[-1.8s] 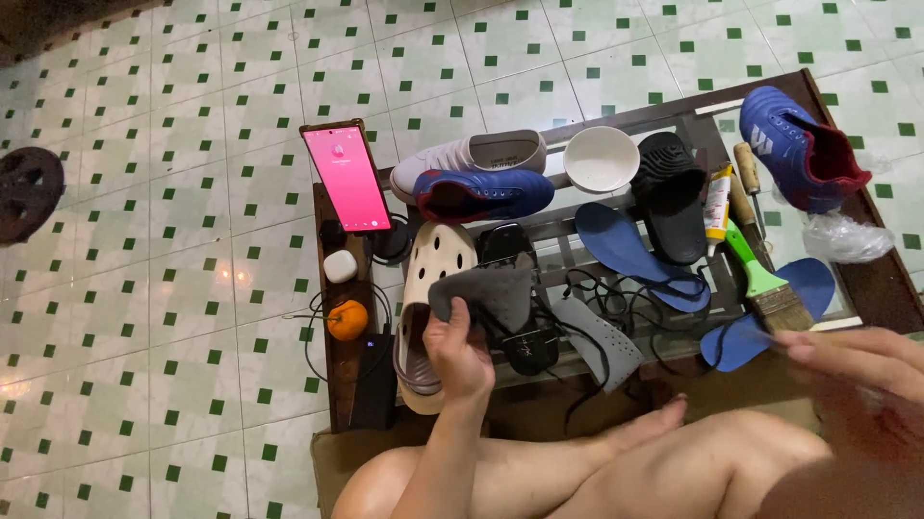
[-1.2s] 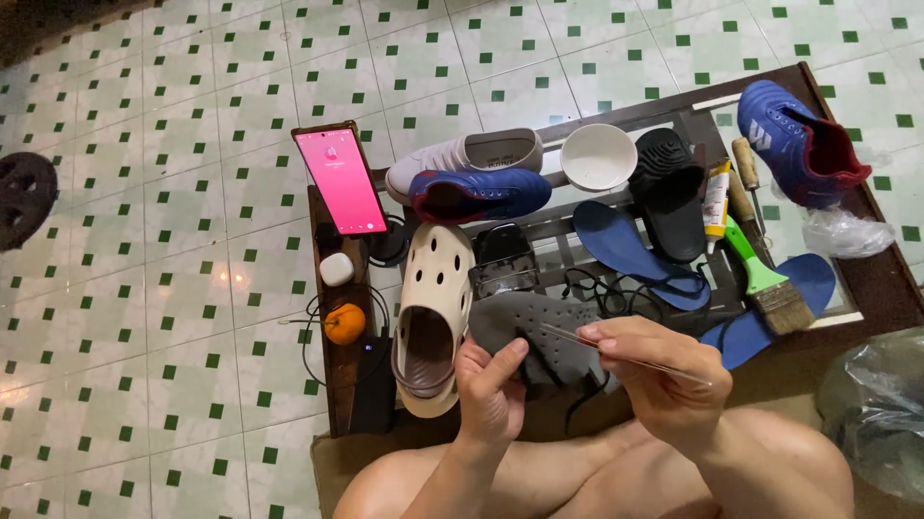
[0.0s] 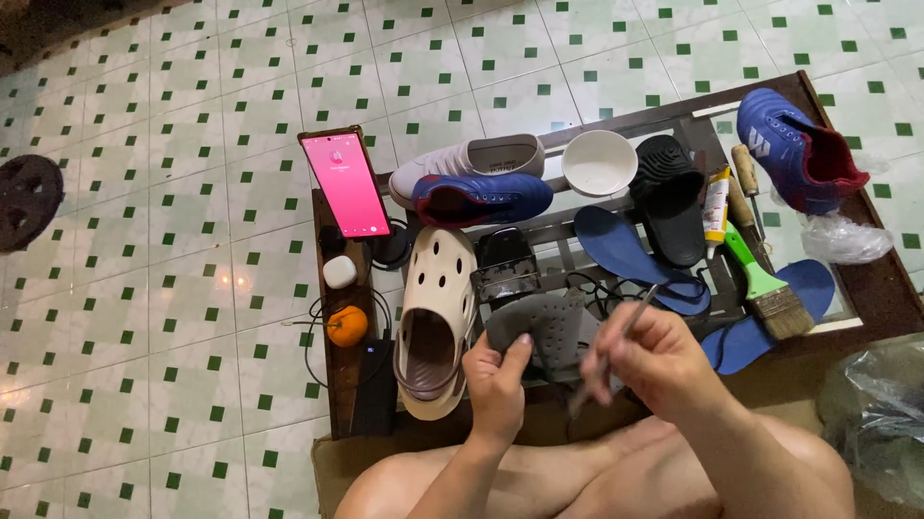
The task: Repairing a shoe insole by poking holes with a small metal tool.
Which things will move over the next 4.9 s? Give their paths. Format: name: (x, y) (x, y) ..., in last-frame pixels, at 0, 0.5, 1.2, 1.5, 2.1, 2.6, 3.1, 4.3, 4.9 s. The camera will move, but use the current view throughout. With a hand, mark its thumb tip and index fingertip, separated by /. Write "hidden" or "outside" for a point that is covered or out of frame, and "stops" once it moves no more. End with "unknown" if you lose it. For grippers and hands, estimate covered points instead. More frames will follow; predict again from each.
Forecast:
grey perforated insole: (540, 326) (507, 298) (530, 316) (609, 325) (750, 458) outside outside (554, 274) (579, 257)
metal tweezers: (618, 343) hidden hidden hidden hidden hidden hidden (631, 323) (670, 294)
black shoelace: (566, 383) (599, 413) (617, 314) (604, 429) hidden hidden hidden (603, 390) (635, 360)
left hand: (525, 342)/(535, 326) (490, 308)/(497, 296) (505, 323)/(518, 310) (570, 380)/(581, 378) (544, 431)/(554, 418) outside outside/(661, 503) (534, 342)/(490, 275) (550, 326)/(565, 292)
right hand: (615, 347)/(610, 347) (889, 479)/(854, 509) (701, 284)/(682, 274) (623, 371)/(606, 359) outside/(719, 480) outside outside (643, 324)/(617, 321) (690, 299)/(656, 290)

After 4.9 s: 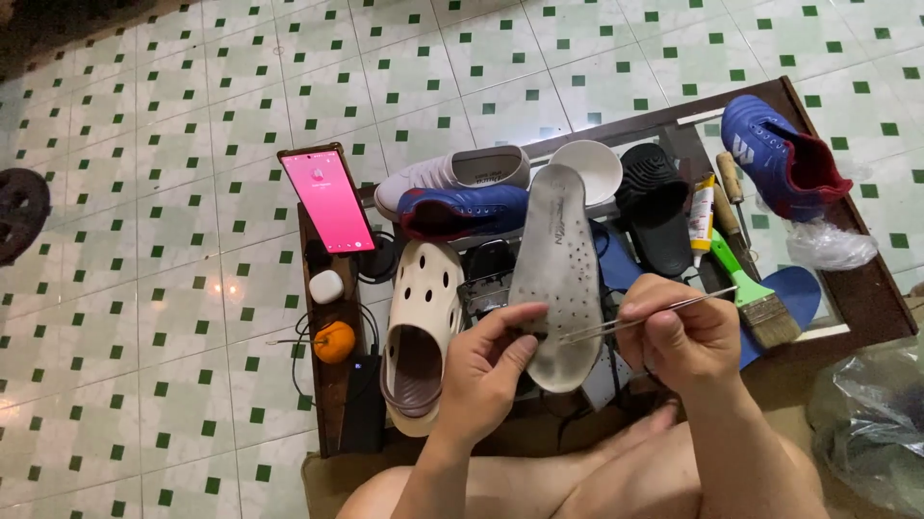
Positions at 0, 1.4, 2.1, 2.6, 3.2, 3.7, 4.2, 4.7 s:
grey perforated insole: (557, 277) (544, 310) (562, 371) (574, 398) (581, 412) (550, 359) (536, 308) (541, 313)
metal tweezers: (642, 317) (587, 312) (600, 342) (602, 353) (605, 373) (584, 331) (610, 320) (609, 320)
black shoelace: (612, 378) (560, 415) (528, 374) (528, 385) (524, 393) (516, 364) (523, 340) (526, 344)
left hand: (531, 345)/(545, 311) (523, 371)/(538, 331) (516, 381)/(539, 344) (514, 387)/(546, 361) (517, 396)/(549, 370) (511, 376)/(524, 341) (519, 352)/(522, 315) (522, 356)/(526, 318)
right hand: (661, 322)/(630, 313) (590, 294)/(576, 313) (614, 349)/(600, 350) (617, 362)/(604, 369) (614, 389)/(605, 392) (596, 327)/(579, 336) (625, 325)/(600, 322) (627, 323)/(602, 324)

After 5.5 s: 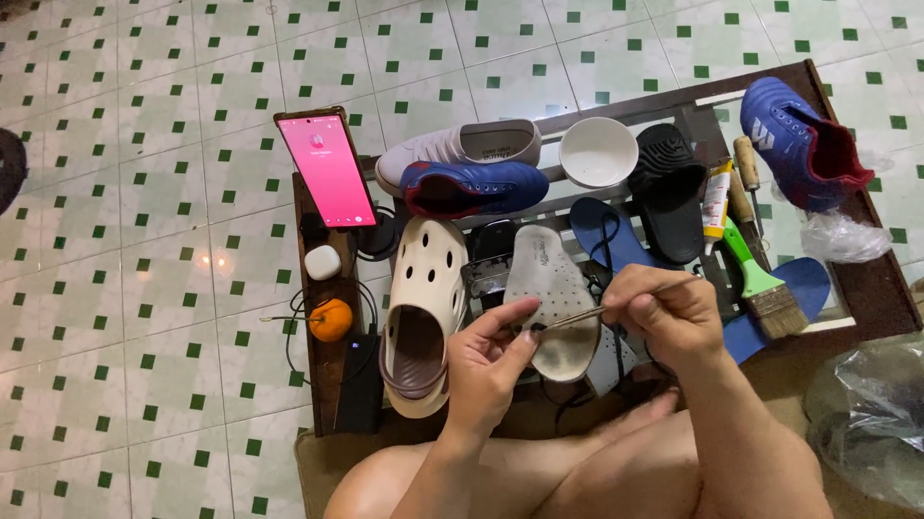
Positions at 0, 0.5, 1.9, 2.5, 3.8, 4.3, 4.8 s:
metal tweezers: (618, 304) (637, 308) (640, 315) (612, 314) (626, 303) (611, 309) (610, 301)
black shoelace: (536, 327) (529, 321) (528, 327) (528, 325) (534, 308) (525, 308) (541, 315)
right hand: (632, 305)/(615, 302) (657, 316)/(632, 307) (652, 318)/(630, 315) (625, 314)/(611, 316) (647, 304)/(616, 303) (632, 315)/(618, 307) (635, 295)/(617, 292)

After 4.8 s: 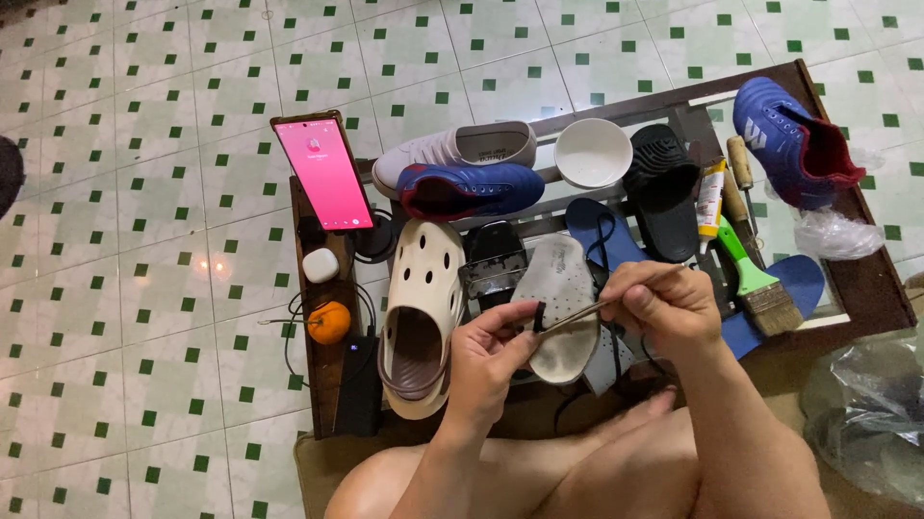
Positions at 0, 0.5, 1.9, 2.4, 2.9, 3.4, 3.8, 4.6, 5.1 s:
metal tweezers: (606, 301) (636, 299) (611, 307) (604, 295) (632, 292) (614, 301) (612, 297) (616, 296) (620, 279)
black shoelace: (539, 316) (539, 309) (546, 307) (550, 304) (546, 293) (547, 296) (553, 304) (544, 300) (543, 291)
left hand: (534, 341)/(537, 306) (535, 337)/(534, 311) (542, 343)/(545, 314) (547, 342)/(546, 316) (534, 327)/(534, 306) (535, 326)/(534, 305) (543, 331)/(545, 310) (535, 332)/(540, 310) (538, 322)/(540, 301)
right hand: (631, 295)/(614, 293) (664, 290)/(635, 296) (638, 291)/(614, 301) (629, 262)/(608, 282) (659, 277)/(638, 284) (632, 290)/(604, 298) (639, 272)/(614, 286) (640, 282)/(613, 290) (641, 260)/(619, 274)

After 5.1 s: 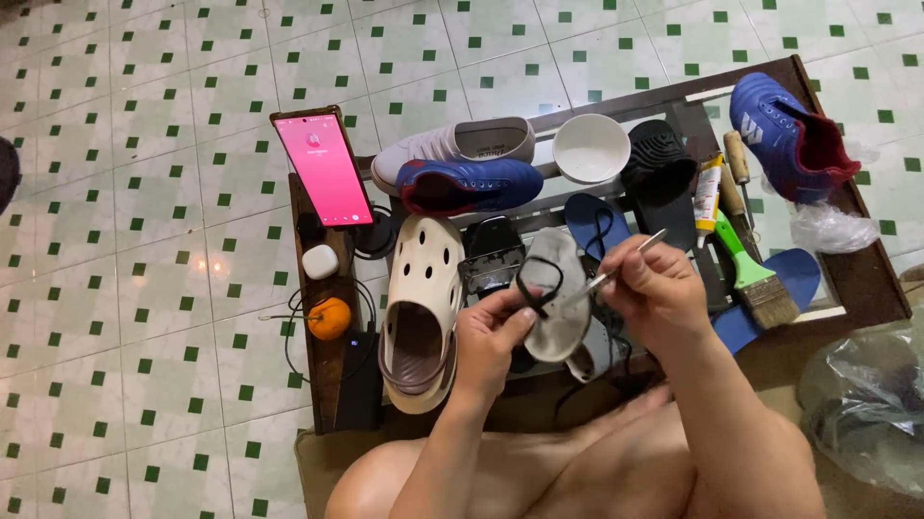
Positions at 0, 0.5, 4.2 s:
grey perforated insole: (554, 294) (562, 241) (571, 246)
metal tweezers: (614, 270) (535, 399) hidden
black shoelace: (539, 283) (535, 221) (546, 227)
left hand: (534, 314)/(536, 293) (540, 244)/(545, 225) (553, 237)/(551, 230)
right hand: (635, 251)/(613, 265) (555, 409)/(559, 410) unknown

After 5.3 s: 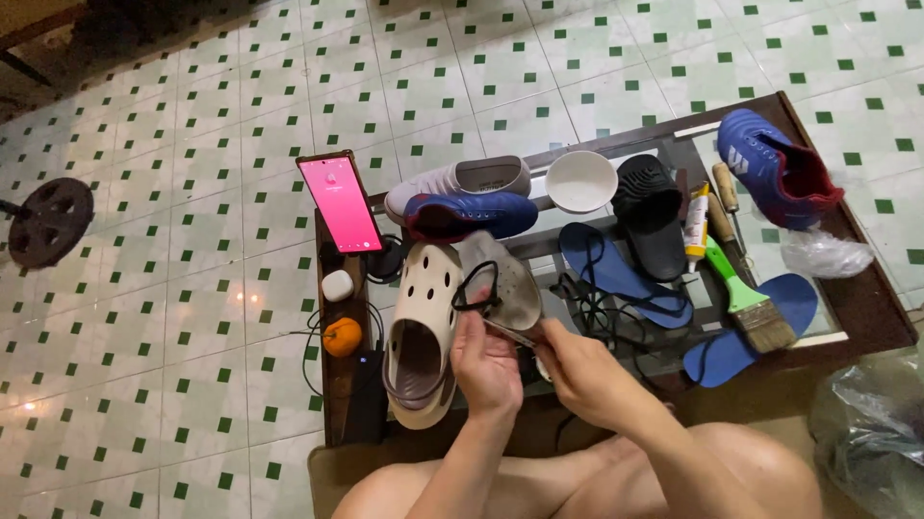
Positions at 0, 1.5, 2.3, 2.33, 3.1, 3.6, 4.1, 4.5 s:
grey perforated insole: (502, 284) (512, 300) (514, 310) (514, 309) (506, 308) (512, 311) (513, 312) (519, 319)
metal tweezers: (517, 337) (555, 313) (547, 334) (547, 334) (542, 330) (542, 333) (560, 306) (551, 328)
black shoelace: (476, 288) (505, 317) (500, 308) (500, 308) (495, 304) (501, 306) (519, 299) (512, 303)
left hand: (474, 314)/(483, 290) (513, 339)/(509, 309) (503, 329)/(510, 313) (503, 329)/(510, 312) (501, 334)/(505, 311) (505, 334)/(509, 313) stops
right hand: (542, 355)/(535, 346) (576, 319)/(571, 308) (561, 331)/(564, 332) (561, 331)/(565, 332) (561, 332)/(563, 323) (567, 325)/(567, 330) (581, 308)/(586, 306) (571, 323)/(577, 327)

